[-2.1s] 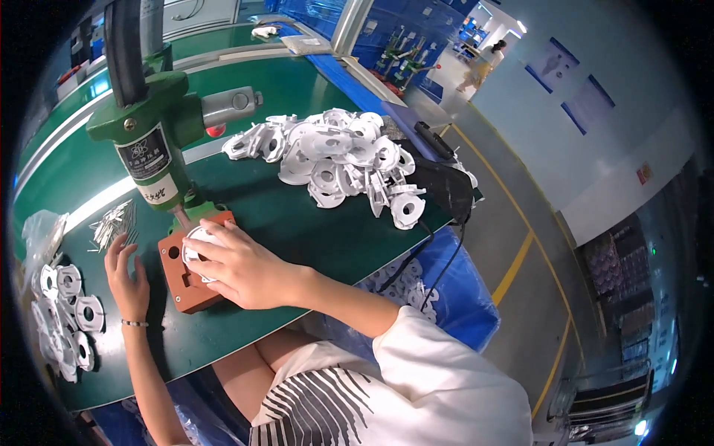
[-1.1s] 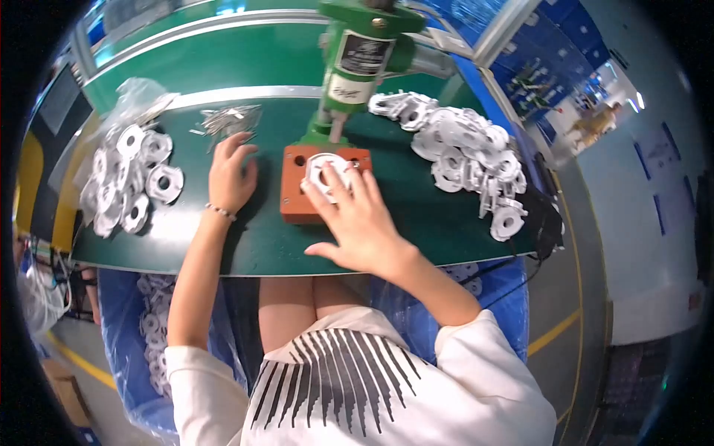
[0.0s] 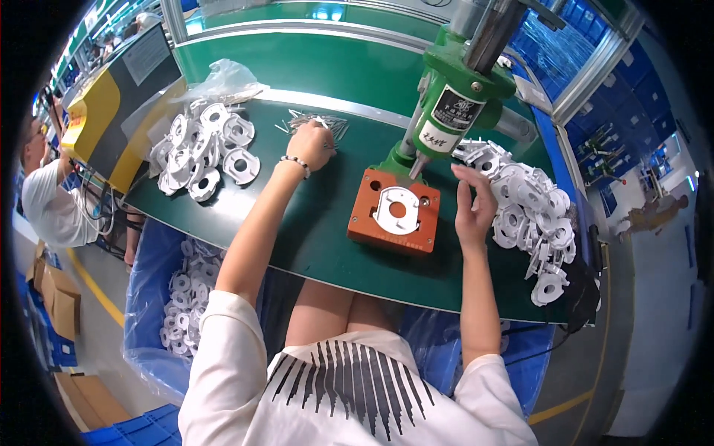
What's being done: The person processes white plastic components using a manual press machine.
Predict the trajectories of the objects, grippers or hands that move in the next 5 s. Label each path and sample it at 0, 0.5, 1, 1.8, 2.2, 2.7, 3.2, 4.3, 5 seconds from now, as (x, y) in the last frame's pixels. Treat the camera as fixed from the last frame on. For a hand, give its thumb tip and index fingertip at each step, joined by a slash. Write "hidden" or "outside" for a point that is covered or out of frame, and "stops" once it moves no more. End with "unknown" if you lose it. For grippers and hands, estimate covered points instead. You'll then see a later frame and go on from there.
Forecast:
press lever with red knob: hidden hidden hidden hidden hidden hidden hidden (535, 83) (526, 216)
small metal pin: hidden (329, 130) (358, 145) (402, 189) (403, 191) (403, 191) (402, 191) (406, 193) hidden
left hand: (328, 150)/(326, 145) (336, 135)/(338, 132) (354, 149)/(368, 137) (399, 188)/(401, 181) (399, 190)/(402, 183) (395, 191)/(401, 185) (395, 191)/(399, 185) (379, 180)/(395, 175) (381, 179)/(398, 176)
right hand: (454, 184)/(455, 173) (454, 192)/(449, 194) (450, 196)/(444, 198) (419, 209)/(422, 210) (417, 210)/(421, 210) (416, 211)/(420, 211) (415, 212)/(418, 209) (523, 9)/(521, 9) (498, 275)/(515, 278)

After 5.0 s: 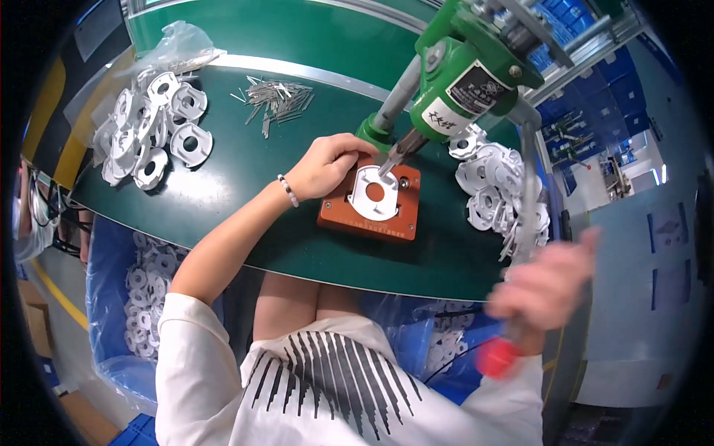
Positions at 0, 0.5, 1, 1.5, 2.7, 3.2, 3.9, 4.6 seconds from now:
white plastic ring plate: (375, 193) (375, 194) (307, 97) (173, 90) (186, 102) stops
white plastic ring plate: hidden hidden hidden (485, 157) (372, 183) (374, 193) stops
left hand: (352, 155)/(371, 152) (363, 183)/(374, 165) (290, 93)/(288, 77) (185, 90)/(180, 75) (242, 84)/(243, 66) (248, 86)/(250, 68) (290, 120)/(289, 115) (315, 99)/(316, 98)
right hand: (497, 273)/(516, 278) (478, 93)/(465, 95) (442, 126)/(448, 119) (465, 147)/(470, 140) (392, 204)/(385, 187) (371, 234)/(377, 197) (359, 253)/(376, 195) (433, 206)/(418, 188)

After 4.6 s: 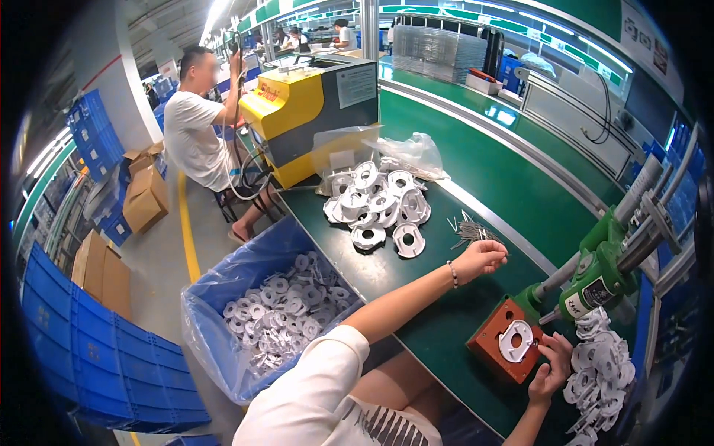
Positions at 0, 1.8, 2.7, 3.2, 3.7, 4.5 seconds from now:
small metal pin: (508, 256) (523, 324) (525, 324) (527, 326) hidden hidden
left hand: (503, 253)/(503, 253) (521, 318)/(524, 314) (525, 325)/(524, 320) (516, 281)/(523, 281) (511, 305)/(522, 315) (512, 331)/(523, 321)
right hand: (545, 364)/(541, 349) (477, 381)/(498, 350) (487, 384)/(503, 357) (627, 260)/(614, 257) (517, 415)/(520, 416) (607, 285)/(591, 296)

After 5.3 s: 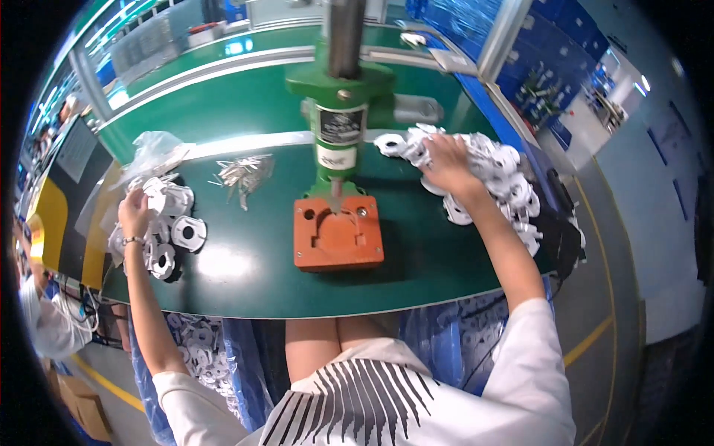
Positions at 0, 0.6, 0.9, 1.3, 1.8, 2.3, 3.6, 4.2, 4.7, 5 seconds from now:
white plastic ring plate: hidden (412, 148) (403, 148) (404, 191) (350, 224) (343, 224) (336, 230) stops
small metal pin: hidden hidden hidden hidden hidden hidden hidden (235, 195) (235, 174) (338, 206)
left hand: (144, 196)/(140, 189) (248, 175)/(254, 154) (263, 187)/(268, 170) (266, 184)/(271, 165) (265, 183)/(266, 156) (267, 184)/(272, 165) (222, 188)/(217, 183) (227, 197)/(222, 194) (233, 176)/(234, 173) (330, 209)/(328, 202)
right hand: (422, 165)/(425, 140) (408, 161)/(409, 144) (406, 160)/(414, 145) (405, 204)/(422, 200) (375, 248)/(372, 240) (341, 241)/(348, 239) (341, 287)/(352, 213) (383, 225)/(375, 195) (370, 212)/(359, 203) (361, 215)/(354, 210)

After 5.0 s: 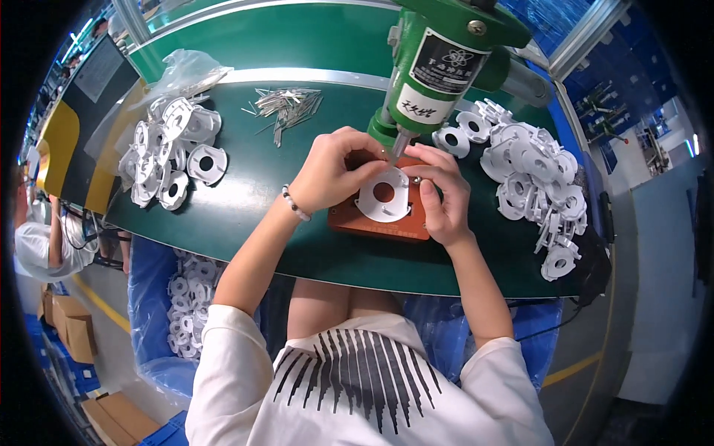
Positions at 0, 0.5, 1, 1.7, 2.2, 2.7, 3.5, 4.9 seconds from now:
white plastic ring plate: (451, 140) (451, 140) (451, 140) (451, 140) (451, 140) (451, 140) (451, 140) (462, 131)
left hand: (379, 166)/(378, 157) (379, 164)/(382, 156) (380, 169)/(384, 161) (381, 171)/(385, 163) (372, 142)/(379, 127) (366, 155)/(384, 156) (364, 159)/(388, 156) (192, 78)/(194, 62)
right hand: (416, 182)/(407, 174) (415, 176)/(400, 180) (415, 177)/(399, 181) (415, 177)/(403, 166) (496, 48)/(479, 42) unknown

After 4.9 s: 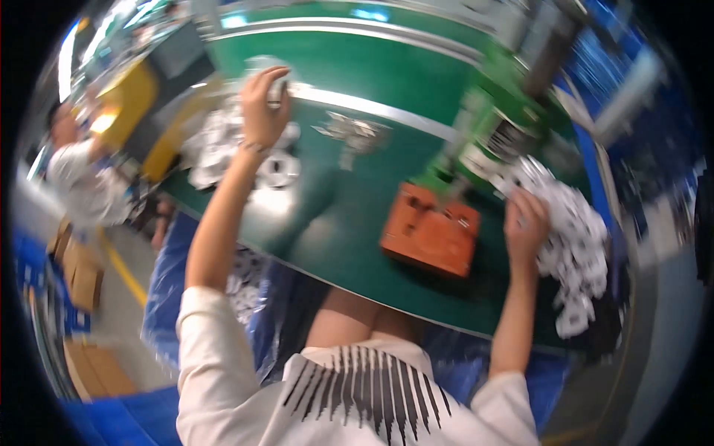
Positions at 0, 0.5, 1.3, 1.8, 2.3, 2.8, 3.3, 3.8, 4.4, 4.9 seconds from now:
white plastic ring plate: (508, 186) (466, 215) (457, 254) (440, 223) (439, 225) (435, 233) stops
small metal pin: hidden hidden hidden hidden hidden hidden hidden hidden (328, 147) (415, 179)
left hand: (281, 87)/(285, 73) (439, 219)/(456, 200) (429, 266)/(444, 239) (409, 237)/(426, 226) (425, 240)/(436, 215) (424, 230)/(434, 214) (428, 246)/(434, 210) (352, 162)/(339, 153) (327, 147)/(320, 144) (402, 177)/(402, 175)
right hand: (514, 201)/(513, 192) (483, 226)/(482, 215) (460, 229)/(458, 224) (470, 229)/(467, 232) (452, 245)/(452, 234) (436, 253)/(439, 239) (439, 270)/(431, 244) (466, 248)/(462, 241) (463, 250)/(458, 242) (455, 250)/(455, 246)

